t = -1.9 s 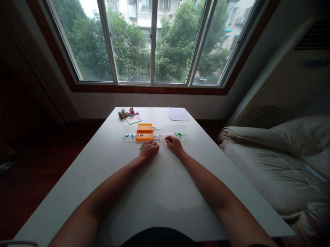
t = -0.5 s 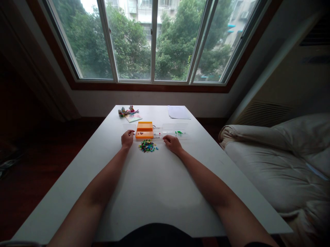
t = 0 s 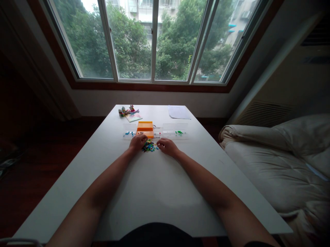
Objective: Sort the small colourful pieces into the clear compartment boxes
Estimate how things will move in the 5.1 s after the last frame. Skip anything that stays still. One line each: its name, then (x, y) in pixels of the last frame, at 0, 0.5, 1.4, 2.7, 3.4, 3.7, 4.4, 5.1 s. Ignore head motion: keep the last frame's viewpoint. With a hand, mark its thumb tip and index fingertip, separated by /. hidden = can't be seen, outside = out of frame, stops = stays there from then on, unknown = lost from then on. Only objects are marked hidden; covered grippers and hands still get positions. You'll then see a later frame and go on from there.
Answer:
left hand: (146, 139)/(147, 139) (146, 140)/(147, 140) (146, 139)/(147, 140) (152, 145)/(154, 146) (152, 149)/(155, 149) stops
right hand: (159, 146)/(157, 146) (158, 146)/(157, 147) (159, 147)/(156, 148) (180, 131)/(179, 131) (178, 132)/(178, 132) (177, 132)/(176, 132) (175, 133)/(174, 133) (175, 134)/(174, 134)

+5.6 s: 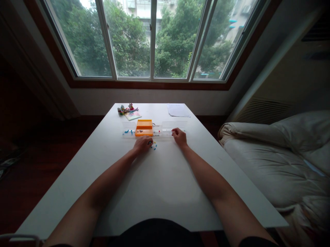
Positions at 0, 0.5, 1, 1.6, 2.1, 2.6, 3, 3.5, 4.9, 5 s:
left hand: (151, 143)/(152, 144) (128, 129)/(128, 129) (130, 130)/(130, 130) (133, 131)/(133, 132) stops
right hand: (174, 132)/(172, 132) (173, 132)/(172, 132) (166, 135)/(165, 135) (151, 150)/(150, 149) (148, 152)/(146, 151) (150, 151)/(148, 151) (151, 148)/(149, 149) (149, 154)/(149, 153) (139, 168)/(136, 167) (139, 168)/(136, 167)

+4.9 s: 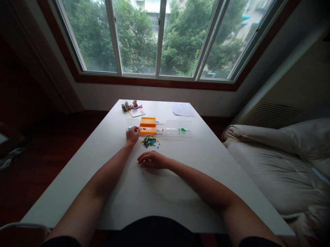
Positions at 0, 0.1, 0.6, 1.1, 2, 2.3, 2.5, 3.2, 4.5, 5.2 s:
pile of small colourful pieces: (150, 141) (150, 141) (150, 141) (149, 140) (150, 140) (150, 140) (150, 140) (156, 140) stops
left hand: (139, 129)/(139, 130) (140, 129)/(139, 130) (144, 130)/(143, 131) (143, 142)/(143, 142) (145, 146)/(148, 146) (145, 145)/(147, 146) (144, 145)/(146, 146) (137, 140)/(138, 140) (140, 144)/(141, 144) (150, 144)/(151, 144)
right hand: (143, 165)/(140, 165) (143, 165)/(140, 164) (156, 143)/(154, 144) (151, 150)/(147, 145) (153, 145)/(150, 143) (153, 145)/(151, 143) (153, 145)/(151, 144) (146, 148)/(143, 146) (173, 126)/(171, 126) (167, 135)/(166, 135)

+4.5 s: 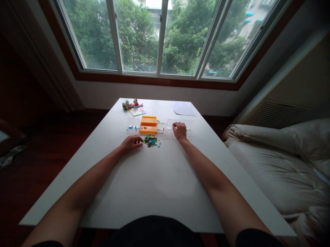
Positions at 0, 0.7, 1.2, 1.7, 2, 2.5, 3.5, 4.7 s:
left hand: (141, 144)/(142, 143) (152, 143)/(152, 144) (159, 141)/(159, 143) (158, 144)/(158, 144) (159, 145)/(159, 146) (143, 128)/(143, 128) (154, 137)/(154, 137) (161, 147)/(160, 148)
right hand: (174, 126)/(173, 126) (169, 134)/(167, 135) stops

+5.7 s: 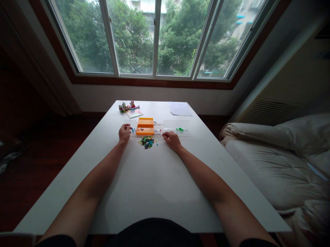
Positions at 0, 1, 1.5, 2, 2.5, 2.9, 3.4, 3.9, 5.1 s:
left hand: (130, 127)/(130, 126) (151, 140)/(152, 140) (154, 145)/(155, 146) (153, 143)/(156, 143) (143, 132)/(146, 131) (139, 133)/(143, 129) (144, 137)/(143, 138) (144, 138)/(143, 139) (140, 128)/(142, 130)
right hand: (165, 137)/(163, 137) (158, 140)/(157, 140) stops

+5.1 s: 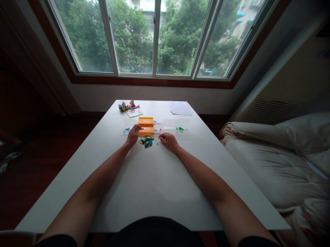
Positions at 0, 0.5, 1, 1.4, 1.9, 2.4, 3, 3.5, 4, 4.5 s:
left hand: (140, 127)/(142, 129) (140, 128)/(142, 128) (140, 133)/(144, 131) (141, 138)/(143, 137) (142, 137)/(143, 137) (155, 145)/(158, 145) (156, 145)/(160, 146) (142, 131)/(145, 130) (130, 128)/(133, 126) (133, 129)/(135, 127)
right hand: (160, 138)/(159, 139) (160, 138)/(159, 139) (160, 138)/(159, 139) (160, 138)/(160, 139) (160, 144)/(158, 143) (161, 139)/(161, 140) (161, 138)/(161, 140) (161, 139)/(160, 140) (159, 141)/(156, 141) (156, 145)/(154, 144)

